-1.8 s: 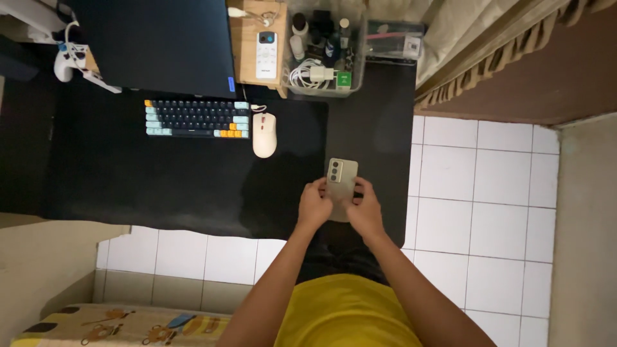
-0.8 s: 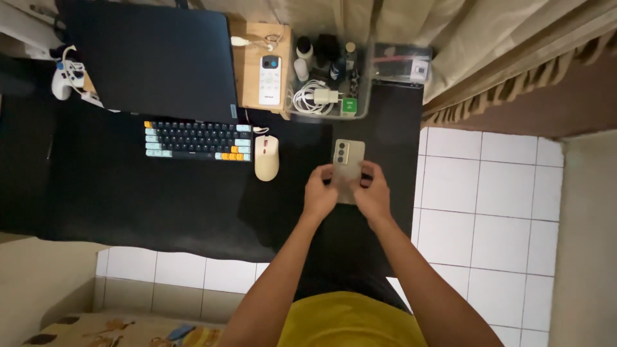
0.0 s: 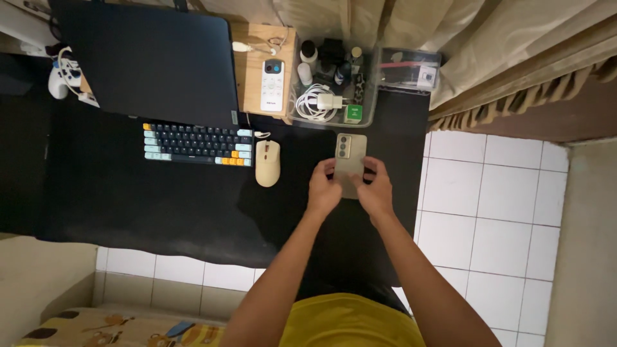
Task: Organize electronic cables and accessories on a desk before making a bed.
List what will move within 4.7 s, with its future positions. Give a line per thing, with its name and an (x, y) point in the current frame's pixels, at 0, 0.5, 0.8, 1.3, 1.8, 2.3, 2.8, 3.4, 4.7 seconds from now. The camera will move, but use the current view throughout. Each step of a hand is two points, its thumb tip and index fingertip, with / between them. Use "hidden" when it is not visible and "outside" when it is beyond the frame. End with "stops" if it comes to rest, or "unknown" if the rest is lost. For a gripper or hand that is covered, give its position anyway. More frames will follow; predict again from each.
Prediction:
left hand: (339, 175)/(335, 160) (335, 191)/(325, 172) (302, 226)/(286, 206) (200, 270)/(188, 244) (96, 278)/(91, 247) (76, 215)/(72, 189) (68, 160)/(58, 139) (61, 114)/(45, 89) (71, 108)/(54, 90)
right hand: (352, 175)/(365, 158) (340, 191)/(356, 170) (309, 220)/(327, 191) (212, 260)/(236, 227) (102, 272)/(136, 238) (86, 212)/(116, 181) (97, 166)/(128, 142) (220, 127)/(233, 118) (70, 114)/(81, 102)

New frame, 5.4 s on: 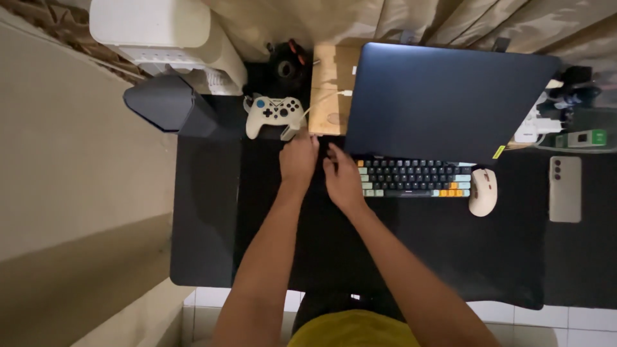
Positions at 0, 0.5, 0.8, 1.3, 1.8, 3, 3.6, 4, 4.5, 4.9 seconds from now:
left hand: (314, 136)/(305, 137) (314, 138)/(305, 141) (314, 140)/(303, 141) (351, 173)/(343, 173) (492, 194)/(489, 185) (519, 171)/(521, 144) (518, 179)/(513, 157) (477, 202)/(458, 184) (410, 196)/(384, 180) (409, 195)/(369, 172)
right hand: (327, 160)/(331, 145) (321, 157)/(321, 138) (322, 158)/(324, 139) (349, 188)/(352, 164) (499, 198)/(510, 183) (542, 152)/(546, 151) (547, 165)/(552, 164) (492, 201)/(499, 195) (454, 195)/(478, 184) (444, 189)/(476, 178)

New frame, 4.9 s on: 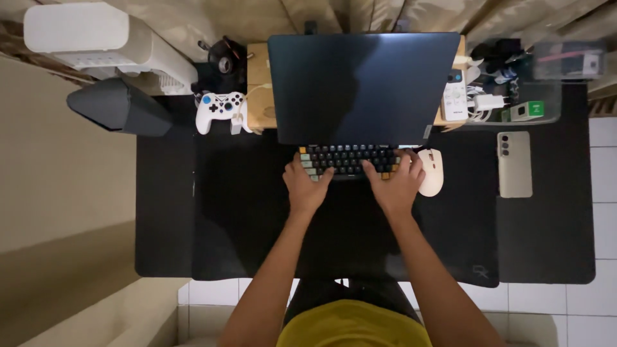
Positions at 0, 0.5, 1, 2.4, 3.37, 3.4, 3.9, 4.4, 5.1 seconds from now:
white computer mouse: (431, 173) (431, 173) (431, 173) (432, 171) (459, 170) stops
left hand: (333, 173)/(298, 153) (318, 173)/(286, 155) (315, 174)/(291, 160) (416, 189)/(414, 165) (442, 181)/(439, 162) (439, 179)/(436, 161) (414, 169)/(414, 145) (406, 168)/(399, 145) (405, 172)/(398, 146)
right hand: (365, 164)/(398, 152) (367, 169)/(396, 155) (370, 173)/(400, 160) (423, 175)/(448, 161) (455, 172)/(475, 157) (455, 170)/(474, 156) (417, 150)/(418, 148) (422, 148)/(425, 146) (417, 152)/(426, 137)

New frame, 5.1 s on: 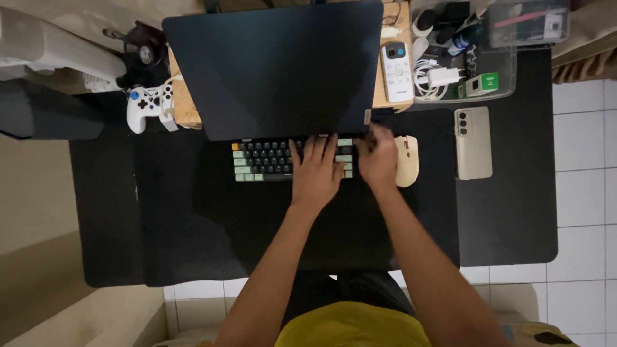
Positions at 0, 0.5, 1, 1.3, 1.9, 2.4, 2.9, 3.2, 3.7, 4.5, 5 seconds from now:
white computer mouse: (406, 161) (406, 161) (406, 161) (408, 162) (402, 161) (379, 162) (376, 163) (373, 164) (373, 164) (372, 167) (376, 162)
left hand: (343, 165)/(333, 136) (343, 179)/(342, 140) (345, 178)/(346, 138) (385, 175)/(382, 149) (389, 177)/(391, 157) (372, 181)/(368, 162) (306, 185)/(302, 179) (247, 181)/(225, 171) (232, 189)/(220, 174) (290, 202)/(284, 181) (362, 189)/(359, 162)
right hand: (358, 141)/(366, 124) (354, 173)/(356, 155) (354, 172)/(359, 152) (400, 171)/(413, 154) (400, 170)/(418, 151) (377, 173)/(392, 152) (359, 181)/(367, 161) (324, 189)/(339, 163) (310, 192)/(327, 168) (340, 191)/(356, 175) (366, 181)/(382, 158)

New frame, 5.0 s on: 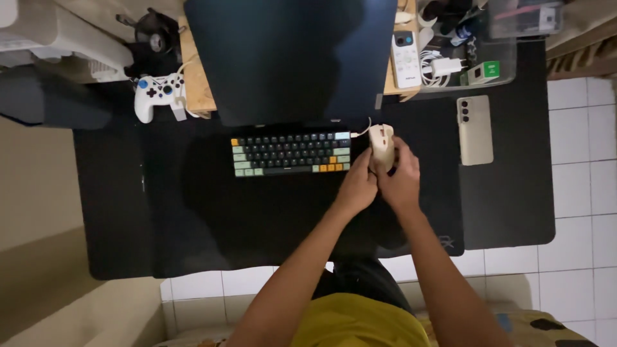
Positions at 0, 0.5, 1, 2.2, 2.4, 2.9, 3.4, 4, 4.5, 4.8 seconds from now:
thin white twist tie: hidden hidden hidden hidden hidden hidden (140, 188) (129, 185) (100, 189) (50, 190)
left hand: (372, 171)/(368, 146) (377, 177)/(372, 150) (337, 197)/(327, 174) (155, 321)/(147, 295) (129, 311)/(118, 290) (85, 225)/(78, 212) (101, 195)/(100, 199) (97, 198)/(96, 197) (41, 205)/(38, 205) outside
right hand: (377, 161)/(393, 138) (381, 169)/(396, 144) (349, 197)/(363, 172) (171, 325)/(166, 302) (146, 313)/(142, 288) (95, 230)/(96, 207) (107, 209)/(99, 190) (92, 195)/(82, 180) (55, 195)/(55, 188) outside

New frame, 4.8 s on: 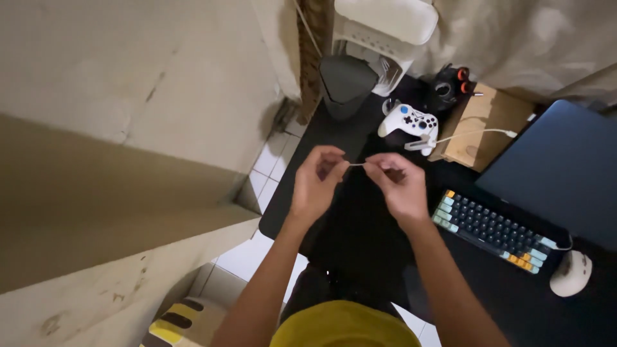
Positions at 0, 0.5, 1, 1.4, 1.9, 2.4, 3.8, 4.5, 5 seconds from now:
thin white twist tie: (356, 165) (344, 143) (348, 90) hidden hidden hidden hidden hidden hidden
tiny dark scrap: hidden hidden hidden hidden hidden hidden (316, 203) (348, 143) (346, 83)
left hand: (346, 165)/(341, 154) (328, 143)/(323, 132) (308, 138)/(308, 134) (314, 127)/(315, 125) (317, 133)/(317, 131) (331, 176)/(330, 174) (305, 205)/(307, 198) (339, 145)/(342, 139) (313, 109)/(316, 107)
right hand: (369, 167)/(372, 165) (360, 147)/(363, 141) (355, 93)/(360, 91) (339, 85)/(343, 80) (345, 110)/(348, 108) (359, 183)/(362, 180) (325, 210)/(326, 199) (360, 147)/(357, 138) (346, 89)/(349, 84)

